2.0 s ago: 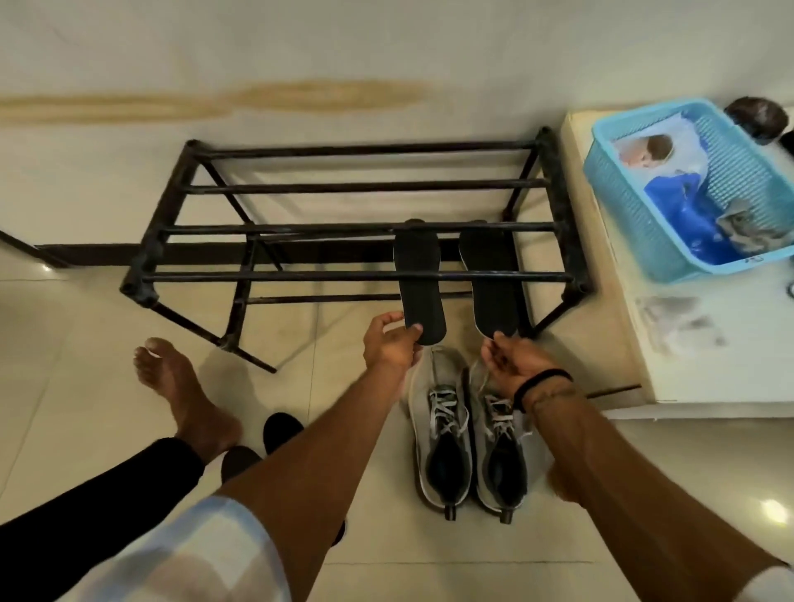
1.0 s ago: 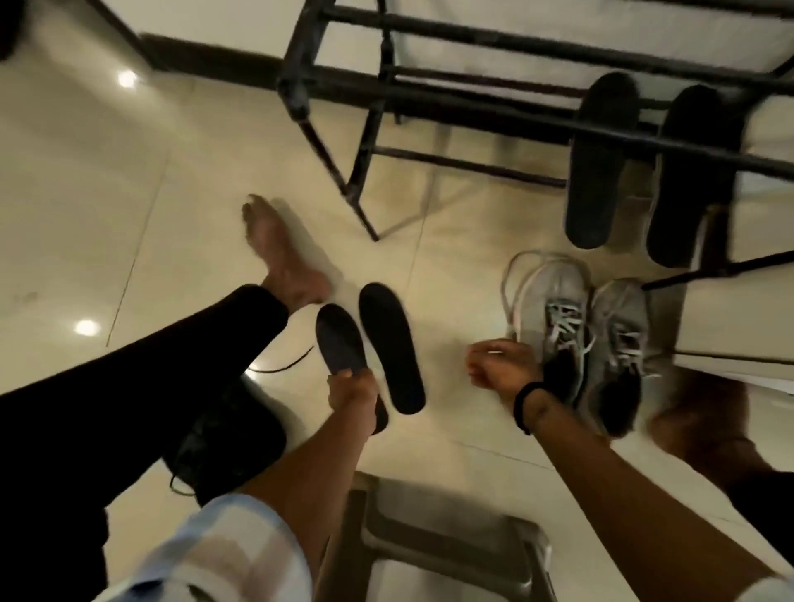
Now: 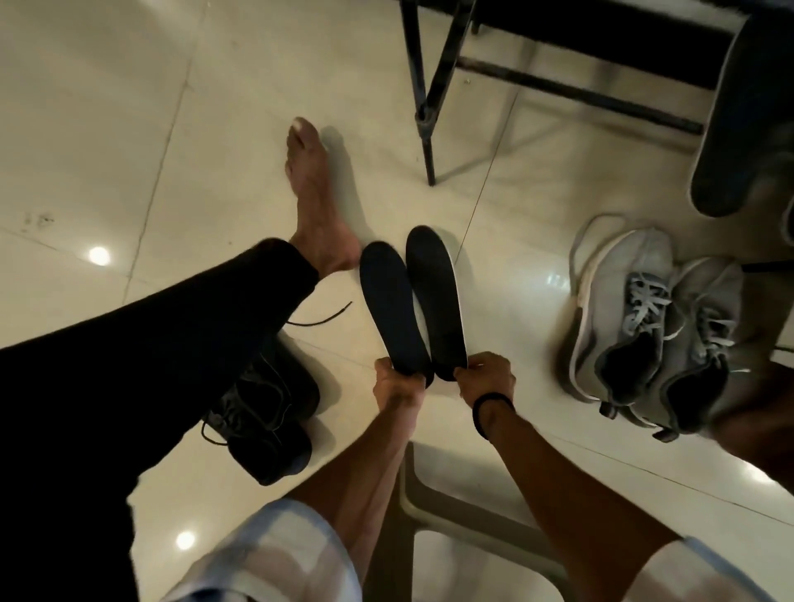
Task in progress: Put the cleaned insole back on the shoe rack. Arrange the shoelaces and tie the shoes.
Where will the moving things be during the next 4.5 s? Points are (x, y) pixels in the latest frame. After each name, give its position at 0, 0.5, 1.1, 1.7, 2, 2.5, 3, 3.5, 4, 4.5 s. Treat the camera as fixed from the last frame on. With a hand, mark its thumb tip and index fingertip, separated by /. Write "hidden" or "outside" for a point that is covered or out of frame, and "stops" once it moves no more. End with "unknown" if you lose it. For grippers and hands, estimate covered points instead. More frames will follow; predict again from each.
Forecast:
black insole: (395, 313) (499, 382) (614, 123) (545, 30) (522, 43) (523, 50) stops
black insole: (437, 302) (556, 329) outside (643, 56) (615, 67) (617, 76) stops
left hand: (419, 375)/(398, 361) (464, 379)/(453, 354) (562, 197)/(524, 147) (517, 118)/(507, 79) (506, 123)/(475, 91) (551, 183)/(517, 163) outside unknown
right hand: (454, 373)/(460, 365) (550, 402)/(555, 401) (765, 307)/(778, 306) (626, 156)/(632, 143) (608, 152)/(601, 151) (716, 269)/(707, 276) outside outside outside outside

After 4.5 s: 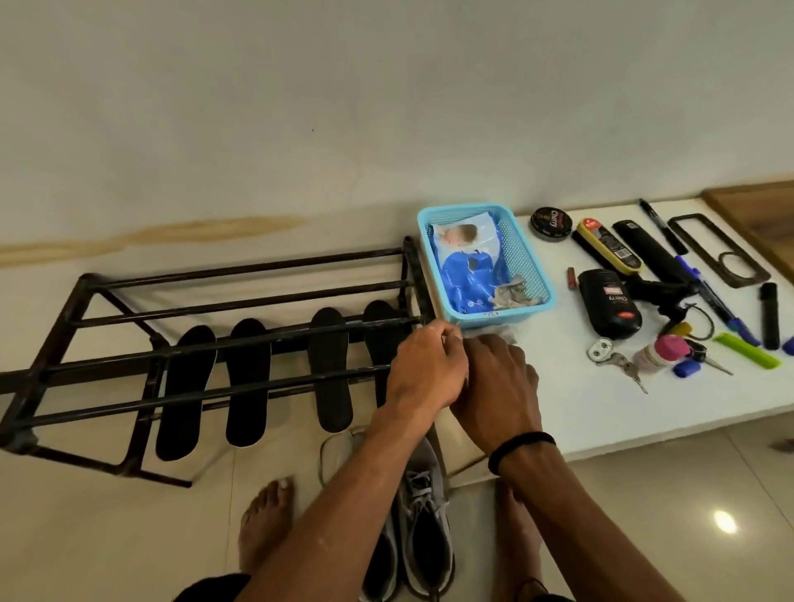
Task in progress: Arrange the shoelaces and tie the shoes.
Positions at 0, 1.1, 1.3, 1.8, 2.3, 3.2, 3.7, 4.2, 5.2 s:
grey sneaker, right foot: (424, 521) (422, 509) (420, 531) outside outside (554, 442) stops
left hand: (460, 326)/(460, 323) (437, 443)/(429, 418) (449, 461)/(430, 428) outside/(439, 579) unknown
right hand: (451, 381)/(460, 358) (416, 585)/(414, 576) (418, 553)/(423, 553) outside unknown

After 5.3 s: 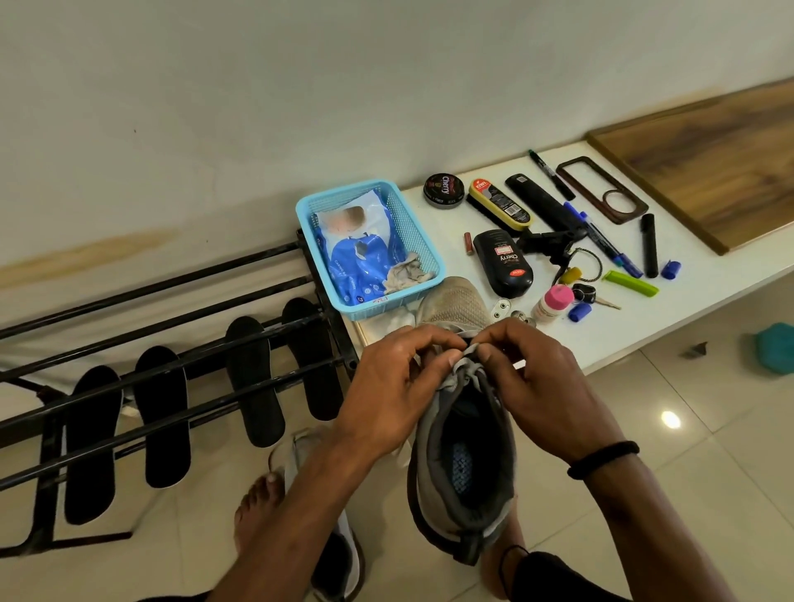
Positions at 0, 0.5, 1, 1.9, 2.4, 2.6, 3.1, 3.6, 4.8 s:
grey sneaker, right foot: (460, 416) (462, 414) (462, 416) (458, 421) (453, 421) (456, 424) (466, 409) (467, 401) (477, 389)
left hand: (457, 353)/(466, 344) (443, 334)/(454, 329) (449, 324)/(448, 332) (432, 329)/(408, 388) (441, 418)/(408, 433) (450, 428)/(421, 440) (454, 404)/(423, 423) (461, 400)/(430, 418) (446, 340)/(461, 347)
right hand: (483, 348)/(474, 347) (495, 334)/(484, 323) (489, 330)/(484, 334) (454, 431)/(468, 401) (464, 395)/(465, 390) (478, 372)/(480, 359) (462, 406)/(460, 388) (478, 378)/(513, 340) (538, 362)/(546, 345)

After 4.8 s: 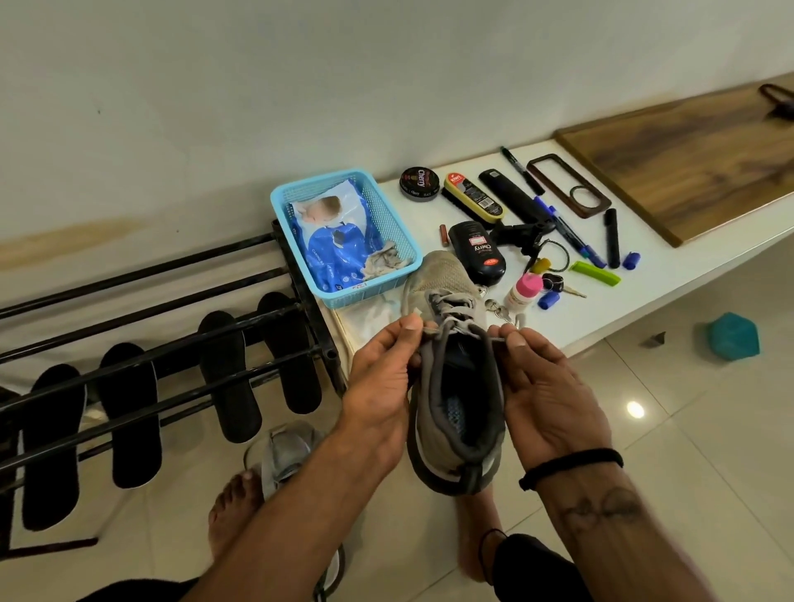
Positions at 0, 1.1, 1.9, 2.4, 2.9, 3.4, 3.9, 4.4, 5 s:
grey sneaker, right foot: (453, 370) outside (540, 546) (500, 476) (495, 450) (485, 410) (469, 393) stops
right hand: (509, 342)/(516, 327) (728, 123)/(765, 81) (657, 316)/(628, 268) (560, 347)/(548, 315) (481, 411)/(467, 370) (484, 478)/(480, 455) (486, 392)/(479, 381) (467, 410)/(465, 364) (475, 389)/(508, 353)

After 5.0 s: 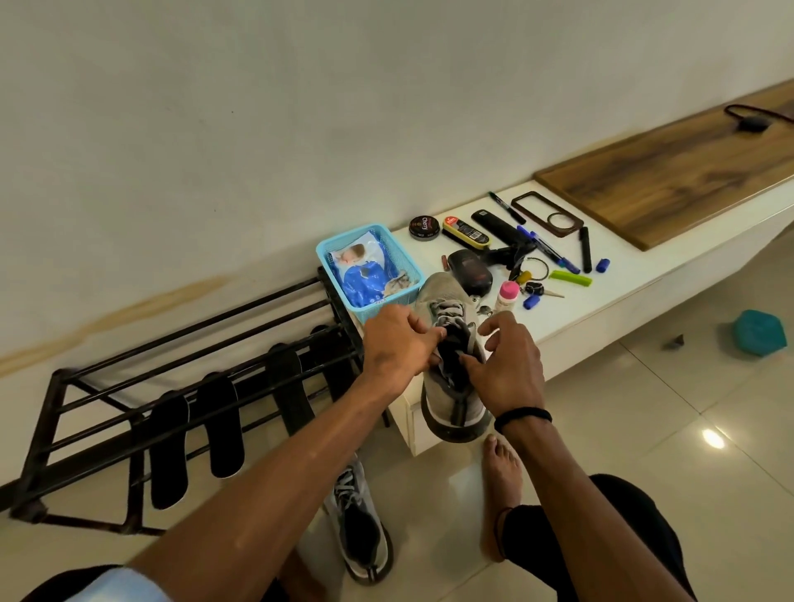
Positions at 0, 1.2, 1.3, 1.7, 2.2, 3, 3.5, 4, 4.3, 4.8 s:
grey sneaker, right foot: (450, 356) (449, 356) (448, 355) (446, 346) (448, 393) (423, 562) (408, 527) (395, 482) (405, 505) (405, 505)
grey sneaker, left foot: (356, 514) (356, 514) (356, 514) (356, 514) (356, 514) (356, 514) (340, 508) (354, 501) (350, 499) (335, 516)
left hand: (443, 329)/(432, 334) (452, 370)/(423, 312) (449, 368)/(418, 312) (450, 356)/(416, 323) (339, 476)/(310, 425) outside (365, 596)/(352, 577) (393, 597)/(377, 563) (387, 579)/(363, 548) (323, 496)/(321, 488)
right hand: (460, 356)/(479, 329) (462, 359)/(460, 348) (455, 355)/(454, 353) (433, 433)/(451, 397) (443, 457)/(462, 445) outside (390, 559)/(411, 539) (408, 535)/(411, 526) (375, 481)/(376, 474) (366, 372)/(378, 347)

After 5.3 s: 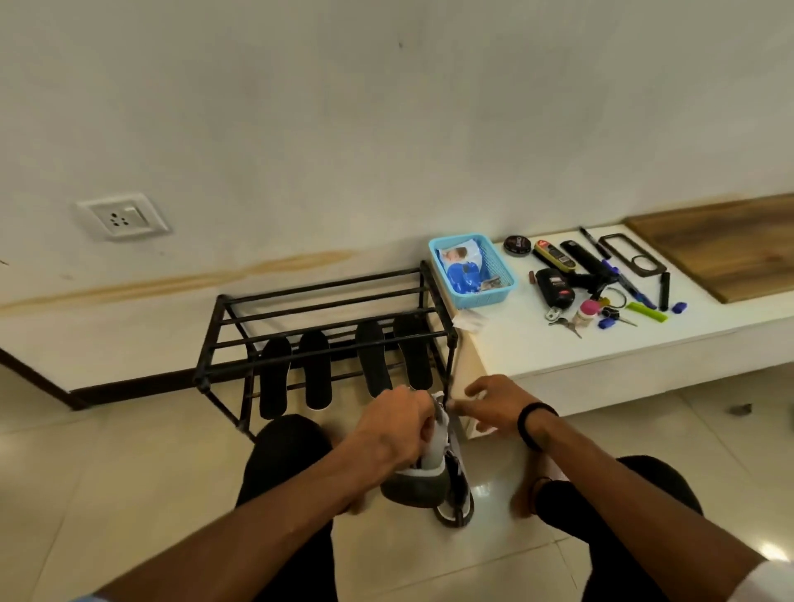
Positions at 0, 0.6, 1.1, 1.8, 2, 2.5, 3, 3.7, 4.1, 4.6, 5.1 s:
grey sneaker, left foot: (419, 457) (518, 436) (519, 387) (524, 390) (526, 390) (525, 392) (522, 385) (526, 384) (521, 391) (517, 390) (515, 393)
left hand: (429, 435)/(432, 430) (554, 477)/(561, 459) (537, 361)/(533, 324) (542, 318)/(506, 331) (503, 276)/(489, 315) (545, 334)/(528, 320) (518, 314)/(520, 334) (515, 302)/(515, 305) (541, 314)/(543, 314) (534, 307)/(532, 313) (531, 309)/(531, 309)
right hand: (445, 402)/(463, 395) (541, 417)/(555, 392) (545, 361)/(562, 343) (587, 314)/(590, 321) (640, 314)/(640, 324) (553, 319)/(556, 322) (544, 337)/(554, 323) (555, 308)/(551, 303) (555, 322)/(549, 319) (555, 308)/(550, 309) (548, 309)/(547, 312)

